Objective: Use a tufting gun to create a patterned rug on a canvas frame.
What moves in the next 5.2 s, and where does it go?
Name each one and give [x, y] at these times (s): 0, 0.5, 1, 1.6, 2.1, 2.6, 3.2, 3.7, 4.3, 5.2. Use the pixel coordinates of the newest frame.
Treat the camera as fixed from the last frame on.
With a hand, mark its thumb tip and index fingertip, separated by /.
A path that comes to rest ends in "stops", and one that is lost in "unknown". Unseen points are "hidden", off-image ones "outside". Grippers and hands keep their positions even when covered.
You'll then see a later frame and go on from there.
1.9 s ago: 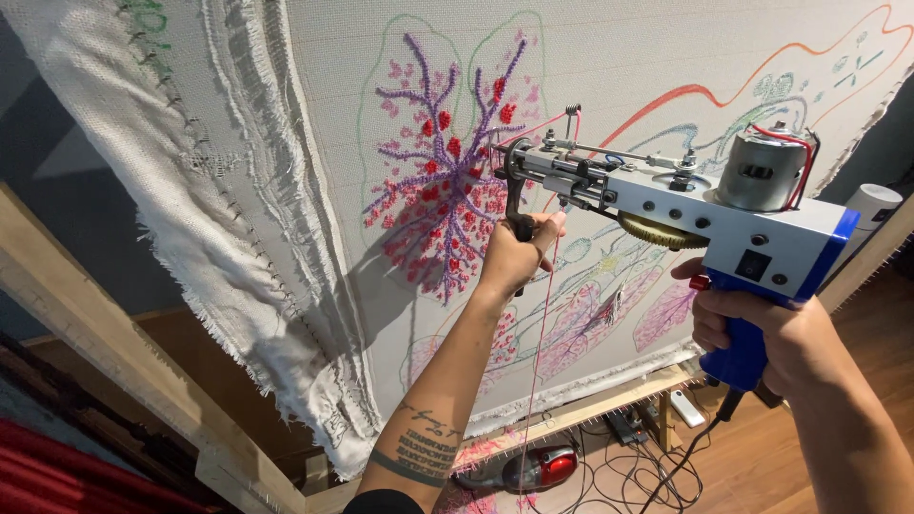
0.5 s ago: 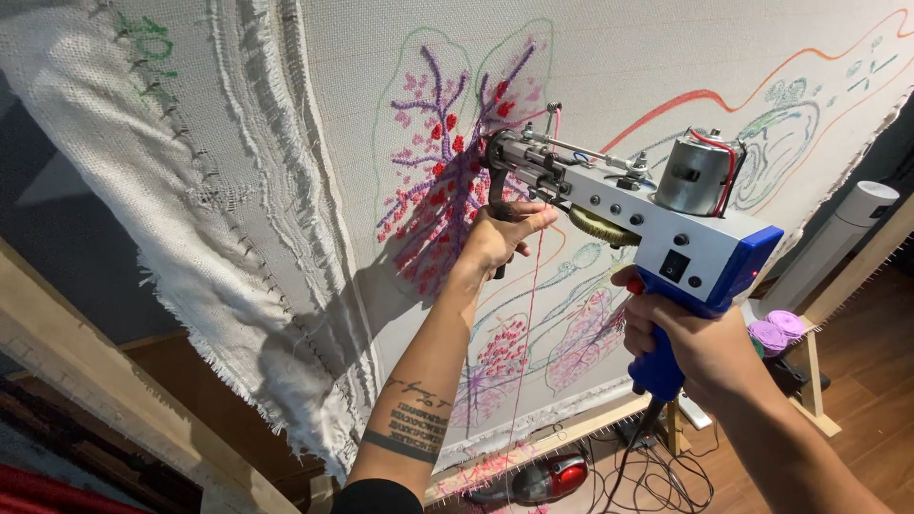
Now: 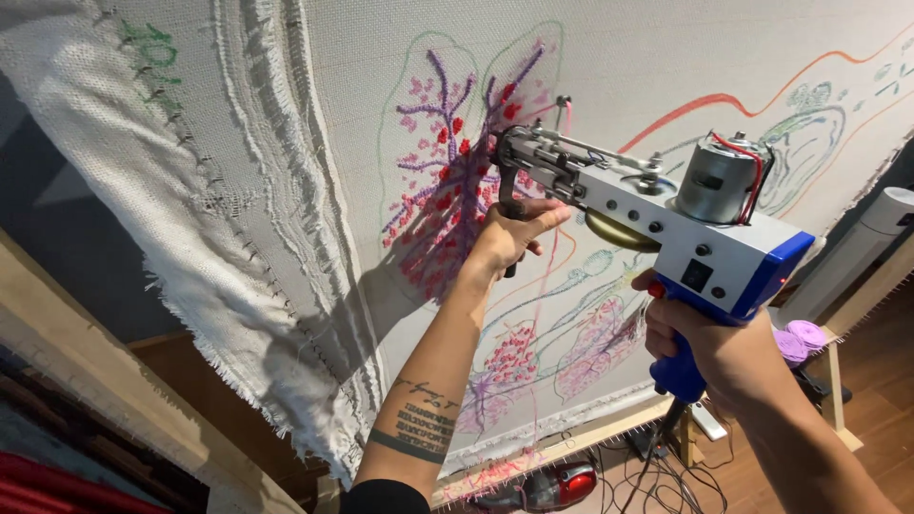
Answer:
blue and silver tufting gun: [668, 233] [723, 242] [784, 254] [813, 264] [830, 269] [805, 268] [804, 277] [803, 285] [798, 284] [778, 304]
left hand: [566, 219]/[565, 212] [578, 234]/[584, 236] [602, 243]/[606, 247] [493, 158]/[479, 153] [477, 158]/[477, 157] [482, 149]/[486, 143] [484, 189]/[486, 199] [468, 135]/[480, 139] [478, 160]/[470, 147] [590, 291]/[607, 276]
right hand: [658, 320]/[648, 286] [720, 336]/[694, 289] [787, 352]/[747, 299] [814, 372]/[775, 315] [823, 372]/[781, 312] [814, 373]/[782, 309] [811, 378]/[761, 320] [815, 386]/[770, 315] [812, 384]/[773, 337] [802, 392]/[751, 337]

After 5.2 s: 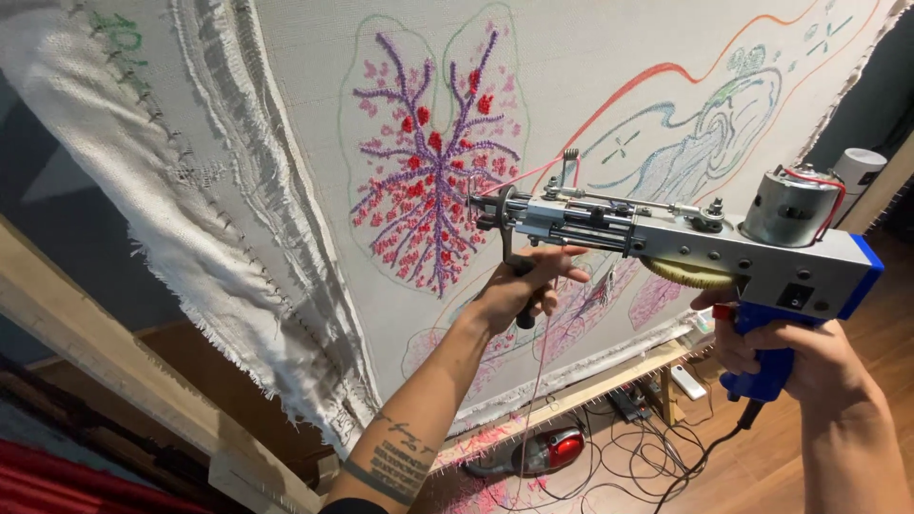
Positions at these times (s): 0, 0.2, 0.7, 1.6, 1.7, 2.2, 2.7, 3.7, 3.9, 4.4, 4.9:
blue and silver tufting gun: [735, 264] [742, 260] [736, 256] [703, 197] [700, 195] [682, 192] [628, 215] [649, 222] [688, 226] [758, 226] [755, 232]
left hand: [566, 263]/[582, 248] [566, 259]/[582, 255] [566, 255]/[583, 255] [561, 220]/[558, 218] [560, 219]/[556, 217] [551, 213]/[549, 216] [538, 201]/[534, 202] [541, 224]/[543, 213] [550, 234]/[557, 233] [576, 232]/[585, 236] [529, 209]/[549, 217]
right hand: [758, 343]/[713, 297] [766, 342]/[715, 295] [762, 336]/[703, 293] [721, 286]/[684, 246] [717, 286]/[684, 245] [699, 278]/[670, 241] [638, 286]/[629, 250] [660, 308]/[636, 255] [701, 320]/[670, 262] [768, 324]/[714, 264] [788, 333]/[729, 278]

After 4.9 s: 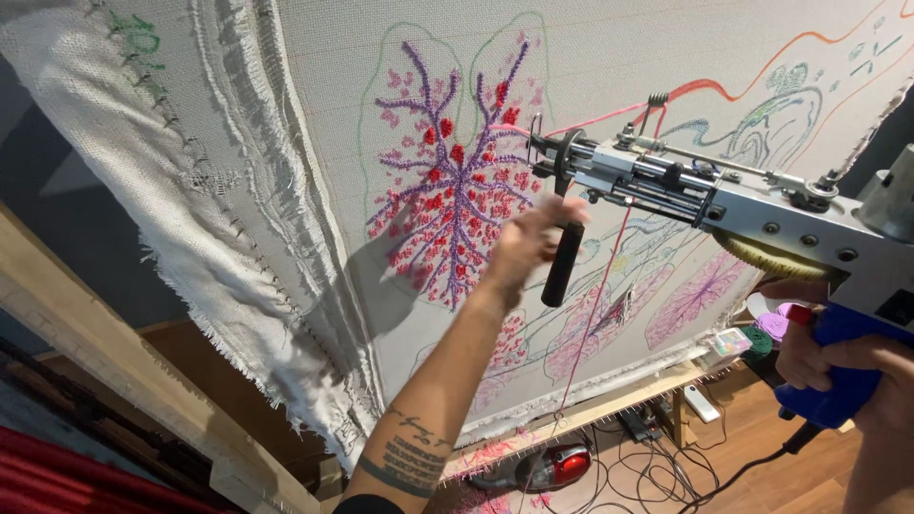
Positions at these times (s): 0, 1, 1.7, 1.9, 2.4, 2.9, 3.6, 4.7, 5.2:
blue and silver tufting gun: [803, 243] [801, 266] [798, 278] [797, 278] [792, 269] [769, 235] [753, 227] [692, 223] [720, 225]
left hand: [558, 205]/[577, 214] [607, 260]/[622, 249] [603, 297]/[608, 303] [615, 277]/[622, 278] [604, 255]/[618, 259] [602, 226]/[607, 234] [596, 222]/[598, 233] [576, 204]/[576, 206] [593, 215]/[596, 205]
right hand: [832, 354]/[769, 291] [817, 356]/[765, 290] [815, 363]/[751, 308] [816, 364]/[757, 304] [815, 357]/[761, 285] [783, 328]/[736, 275] [768, 318]/[722, 272] [697, 318]/[680, 276] [734, 321]/[707, 269]

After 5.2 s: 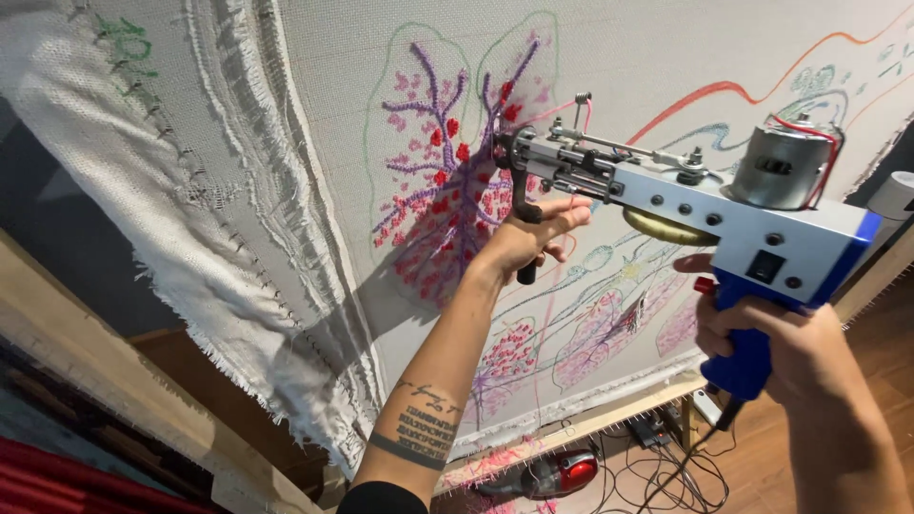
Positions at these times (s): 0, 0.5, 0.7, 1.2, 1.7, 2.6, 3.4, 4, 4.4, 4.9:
blue and silver tufting gun: [711, 223] [809, 231] [831, 224] [837, 221] [832, 239] [769, 244] [749, 216] [720, 207] [667, 206] [674, 208]
left hand: [584, 215]/[588, 205] [619, 219]/[629, 229] [625, 201]/[638, 209] [479, 144]/[505, 145] [553, 225]/[577, 198] [596, 243]/[610, 246] [593, 213]/[590, 223] [586, 216]/[580, 219] [574, 199]/[557, 193] [579, 197]/[573, 195]
right hand: [726, 319]/[699, 267] [822, 340]/[765, 273] [836, 337]/[772, 270] [859, 343]/[795, 274] [846, 345]/[774, 281] [795, 333]/[726, 282] [772, 315]/[732, 264] [745, 301]/[706, 260] [684, 306]/[667, 262] [693, 314]/[672, 264]

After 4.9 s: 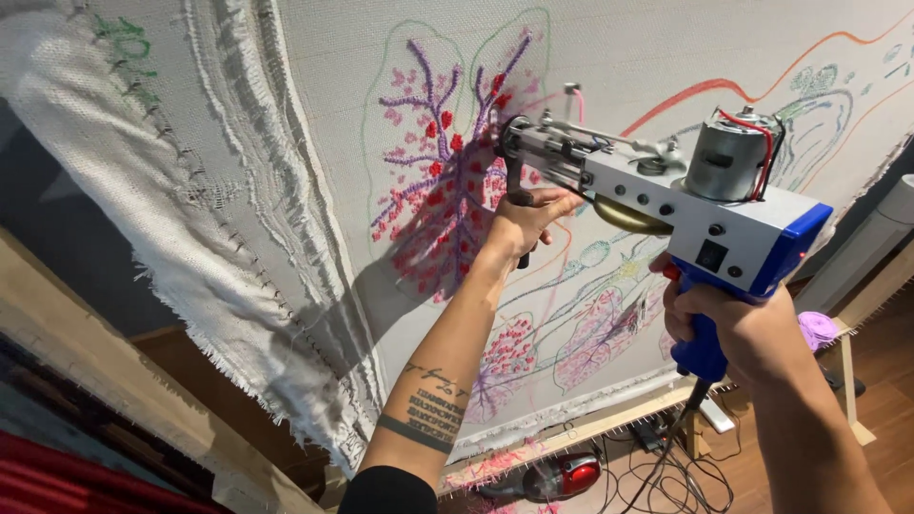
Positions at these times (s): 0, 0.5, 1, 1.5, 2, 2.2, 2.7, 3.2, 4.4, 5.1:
blue and silver tufting gun: [671, 214] [748, 227] [781, 229] [735, 236] [683, 224] [663, 226] [660, 216] [705, 215] [790, 227] [761, 239]
left hand: [580, 203]/[575, 201] [591, 218]/[599, 222] [601, 234]/[606, 234] [592, 251]/[592, 252] [575, 222]/[571, 224] [570, 215]/[565, 216] [565, 212]/[565, 211] [572, 215]/[577, 223] [604, 227]/[615, 238] [602, 245]/[599, 260]
right hand: [687, 317]/[668, 267] [761, 330]/[724, 268] [795, 342]/[737, 269] [753, 336]/[714, 276] [703, 321]/[678, 268] [681, 322]/[661, 273] [680, 313]/[658, 267] [719, 313]/[690, 262] [803, 333]/[746, 275] [781, 339]/[725, 282]

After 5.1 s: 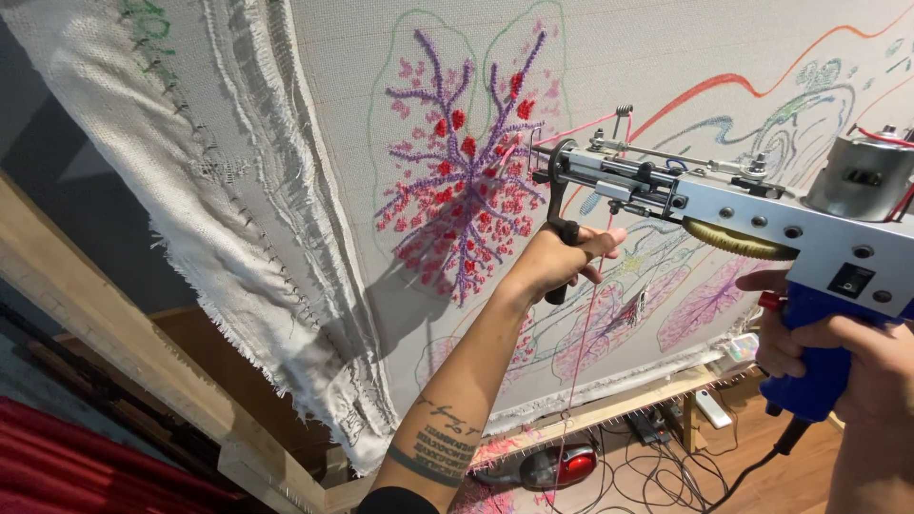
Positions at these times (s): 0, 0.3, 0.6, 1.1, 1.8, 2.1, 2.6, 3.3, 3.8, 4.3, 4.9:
blue and silver tufting gun: [790, 234] [781, 232] [760, 225] [684, 217] [691, 206] [714, 196] [771, 183] [784, 223] [792, 234] [805, 264] [789, 294]
short pink yarn scrap: hidden hidden hidden hidden hidden hidden hidden [458, 127] [475, 136] hidden hidden
left hand: [620, 237]/[614, 252] [616, 237]/[608, 257] [609, 228]/[598, 248] [582, 205]/[582, 208] [585, 195]/[578, 201] [580, 196]/[587, 191] [596, 192]/[596, 197] [456, 135]/[451, 137] [465, 161]/[464, 161] [495, 155]/[484, 153] [452, 117]/[439, 92]
right hand: [806, 338]/[748, 279] [799, 335]/[741, 277] [777, 326]/[727, 275] [702, 319]/[683, 268] [705, 306]/[685, 261] [729, 296]/[701, 237] [789, 291]/[732, 233] [797, 334]/[740, 272] [799, 344]/[747, 284] [813, 370]/[763, 306] [812, 402]/[759, 333]

